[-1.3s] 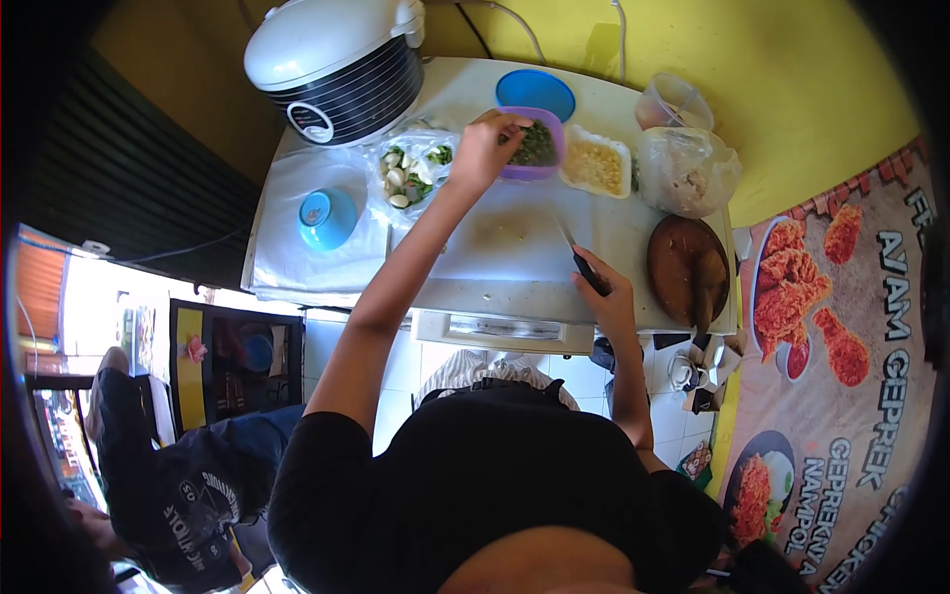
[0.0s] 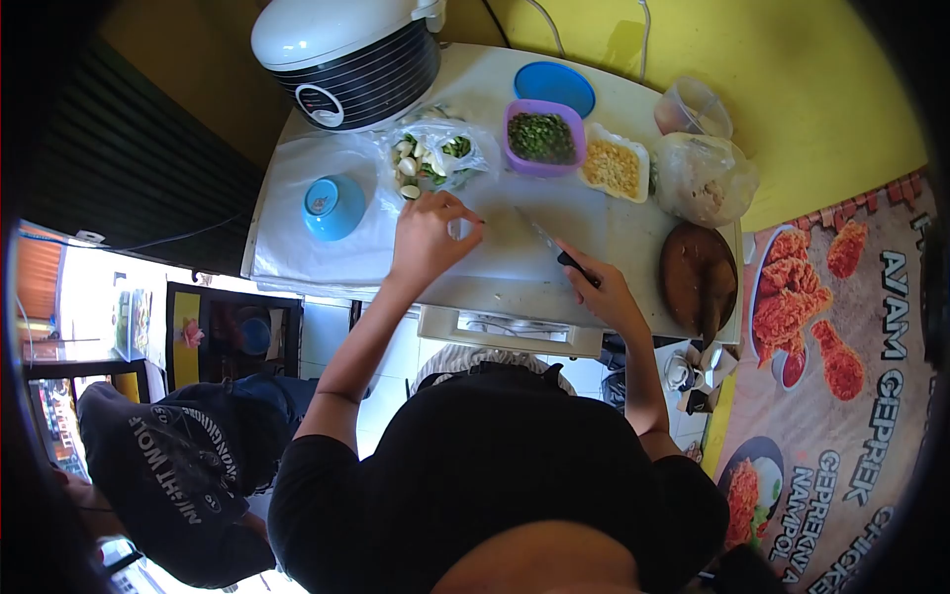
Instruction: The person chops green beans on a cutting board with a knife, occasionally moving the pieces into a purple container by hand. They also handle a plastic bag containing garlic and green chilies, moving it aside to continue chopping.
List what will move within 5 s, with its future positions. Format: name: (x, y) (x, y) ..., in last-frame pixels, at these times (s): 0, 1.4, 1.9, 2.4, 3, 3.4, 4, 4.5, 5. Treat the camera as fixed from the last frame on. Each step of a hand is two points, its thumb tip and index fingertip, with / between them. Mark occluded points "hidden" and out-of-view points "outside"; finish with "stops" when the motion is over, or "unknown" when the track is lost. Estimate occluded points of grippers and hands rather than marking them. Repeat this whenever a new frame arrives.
black-handled knife: (558, 249) (547, 267) (559, 264) (578, 259) (554, 261) (557, 263) (561, 266) (555, 270) (547, 265)
small green chili piece: (482, 221) (517, 234) (521, 230) hidden hidden hidden hidden hidden hidden
green chili: hidden hidden hidden hidden hidden (440, 180) (500, 217) (528, 234) (525, 238)
left hand: (475, 226)/(469, 222) (515, 240)/(508, 237) (515, 236)/(513, 229) (434, 195)/(431, 176) (433, 181)/(430, 173) (437, 193)/(429, 184) (490, 227)/(493, 215) (524, 244)/(516, 240) (520, 246)/(515, 242)
right hand: (568, 274)/(561, 242) (552, 295)/(551, 258) (564, 291)/(563, 254) (575, 280)/(577, 247) (561, 287)/(556, 251) unknown

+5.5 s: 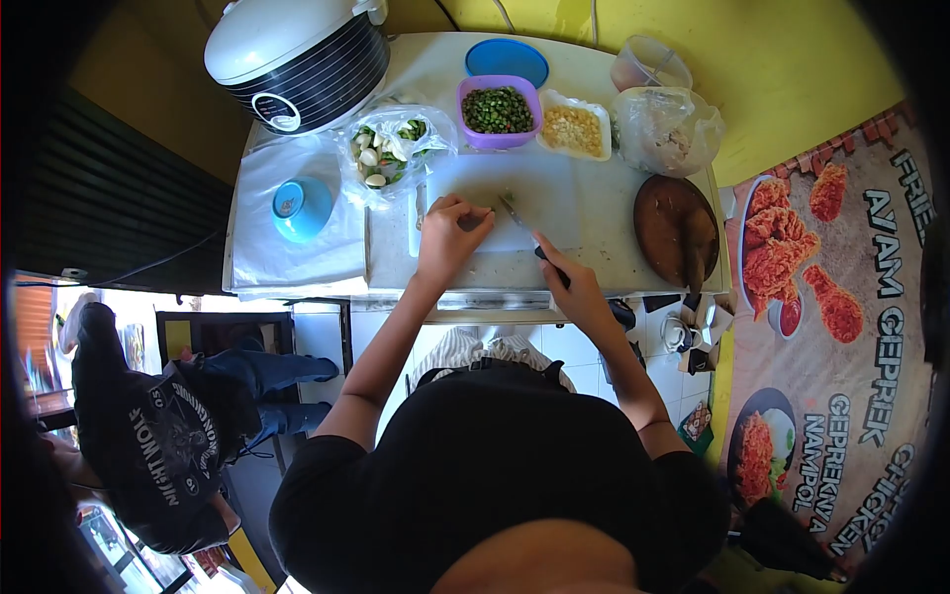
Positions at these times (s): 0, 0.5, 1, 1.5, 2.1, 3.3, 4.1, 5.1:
black-handled knife: (536, 244) (526, 242) (527, 241) (520, 236) (510, 230) (512, 235) stops
left hand: (489, 220)/(485, 215) (487, 220)/(480, 217) (485, 219)/(479, 214) (488, 221)/(483, 217) (483, 218)/(477, 215) (483, 220)/(478, 212) (484, 221)/(479, 215) (394, 194)/(398, 181)
right hand: (543, 268)/(537, 232) (538, 267)/(528, 228) (541, 267)/(529, 230) (534, 262)/(520, 226) (523, 260)/(510, 222) (531, 275)/(516, 232) (529, 279)/(519, 237) (514, 265)/(512, 229)

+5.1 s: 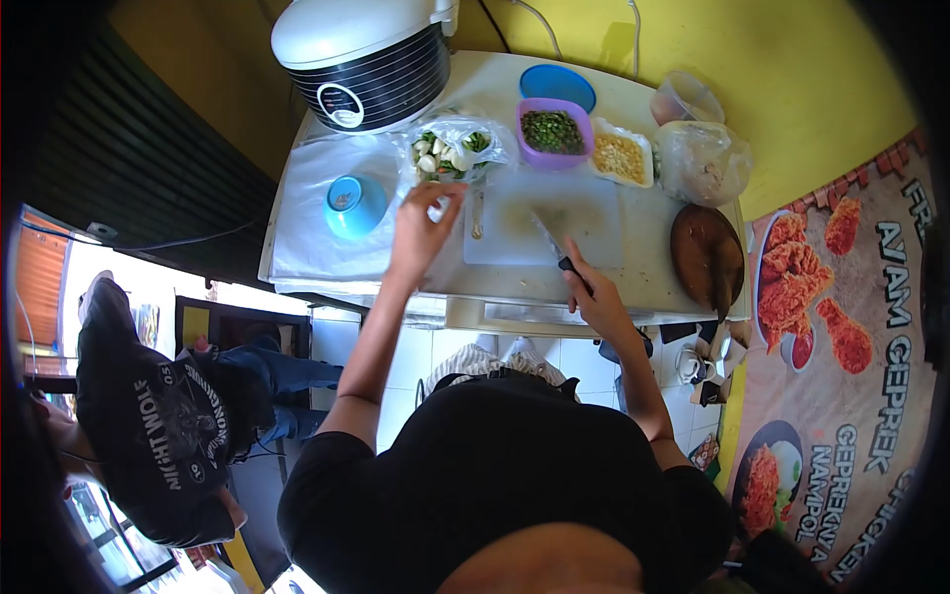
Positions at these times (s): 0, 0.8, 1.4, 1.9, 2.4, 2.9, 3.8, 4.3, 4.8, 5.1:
black-handled knife: (561, 255) (574, 242) (581, 248) (576, 247) (568, 246) (575, 251) (567, 249) (575, 252) (570, 248) (575, 260)
green chili: hidden (456, 165) (550, 217) (549, 218) (545, 219) (544, 221) (541, 219) stops
left hand: (457, 199)/(462, 186) (452, 175)/(444, 169) (543, 227)/(535, 224) (540, 225)/(532, 221) (540, 226)/(533, 223) (538, 227)/(528, 224) stops
right hand: (564, 277)/(563, 244) (583, 257)/(586, 275) (589, 259)/(592, 278) (582, 263)/(592, 273) (573, 264)/(585, 273) (579, 269)/(590, 276) (572, 268)/(583, 273) (581, 271)/(590, 277) (578, 264)/(590, 270) (583, 279)/(590, 286)

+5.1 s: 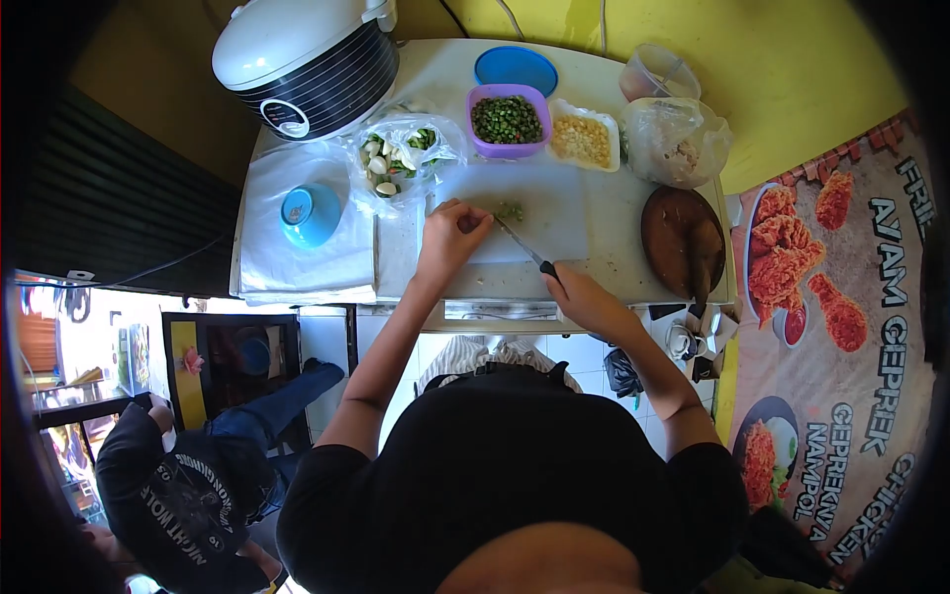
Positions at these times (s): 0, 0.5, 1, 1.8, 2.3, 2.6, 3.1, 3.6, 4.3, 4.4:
black-handled knife: (536, 257) (549, 240) (537, 234) (537, 241) (539, 246) (539, 247) (536, 249) (534, 256) (541, 259) (534, 252)
green chili: hidden hidden hidden hidden hidden (439, 195) (501, 220) stops
left hand: (487, 222)/(482, 218) (493, 220)/(491, 214) (369, 169)/(364, 162) (375, 175)/(371, 172) (379, 191)/(380, 182) (430, 209)/(437, 193) (495, 230)/(492, 219) (495, 230)/(489, 223) stops
right hand: (544, 278)/(555, 283) (556, 256)/(563, 273) (546, 250)/(556, 266) (546, 257)/(558, 271) (545, 263)/(557, 273) (545, 266)/(556, 279) (541, 267)/(551, 277) (538, 276)/(551, 278) (545, 279)/(558, 280) (538, 272)/(550, 273)

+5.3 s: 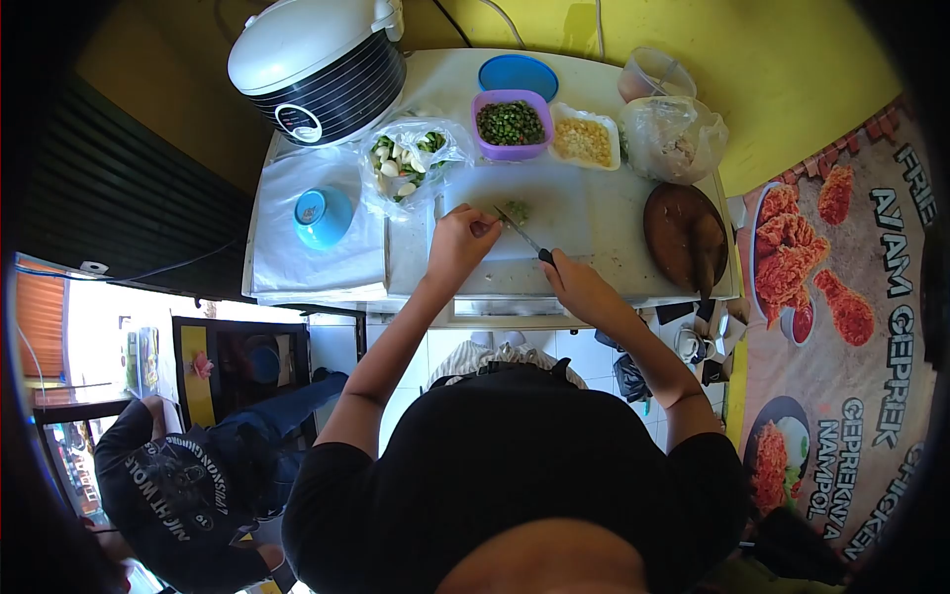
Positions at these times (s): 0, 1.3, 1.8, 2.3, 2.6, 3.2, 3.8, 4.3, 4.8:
green chili: hidden hidden hidden hidden hidden hidden (393, 198) (413, 197) (505, 222)
left hand: (497, 227)/(492, 224) (492, 229)/(488, 221) (489, 228)/(487, 222) (486, 229)/(480, 224) (487, 225)/(481, 219) (437, 203)/(437, 193) (390, 200)/(388, 195) (409, 205)/(402, 199) (498, 231)/(492, 226)

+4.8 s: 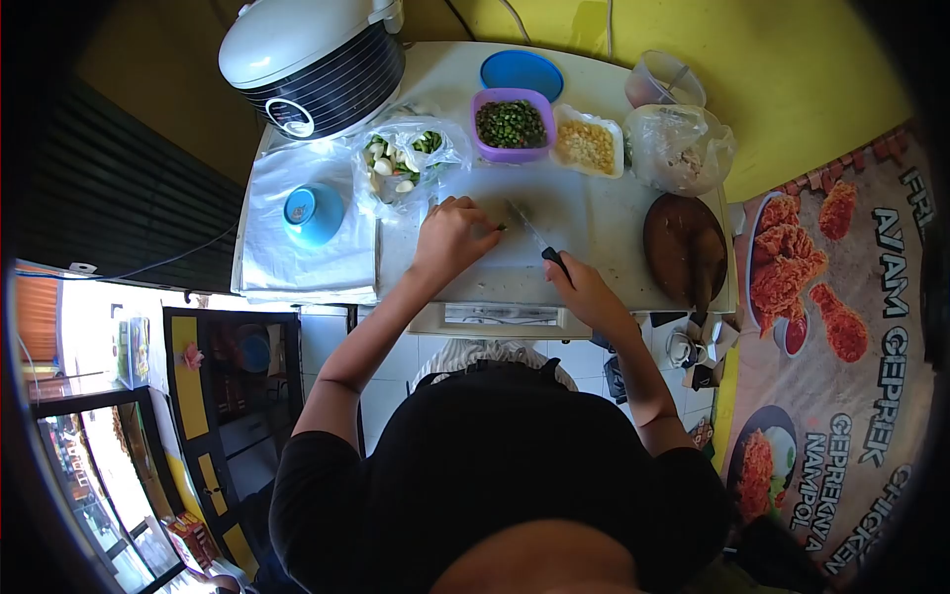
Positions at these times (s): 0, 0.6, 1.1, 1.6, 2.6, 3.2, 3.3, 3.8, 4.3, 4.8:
black-handled knife: (542, 245) (535, 255) (536, 255) (532, 248) (535, 261) (539, 267) (540, 261) (546, 245) (526, 236) (520, 233)
left hand: (494, 236)/(487, 231) (498, 231)/(490, 227) (497, 229)/(489, 229) (496, 229)/(491, 223) (495, 230)/(489, 227) (491, 228)/(481, 227) (493, 227)/(485, 225) (482, 213)/(481, 206) (396, 185)/(386, 184) (390, 170)/(390, 161)
right hand: (548, 265)/(554, 276) (538, 276)/(550, 280) (540, 277)/(553, 280) (536, 267)/(549, 274) (538, 279)/(552, 279) (544, 286)/(553, 285) (548, 279)/(556, 283) (551, 265)/(556, 280) (534, 254)/(537, 267) (525, 249)/(533, 263)

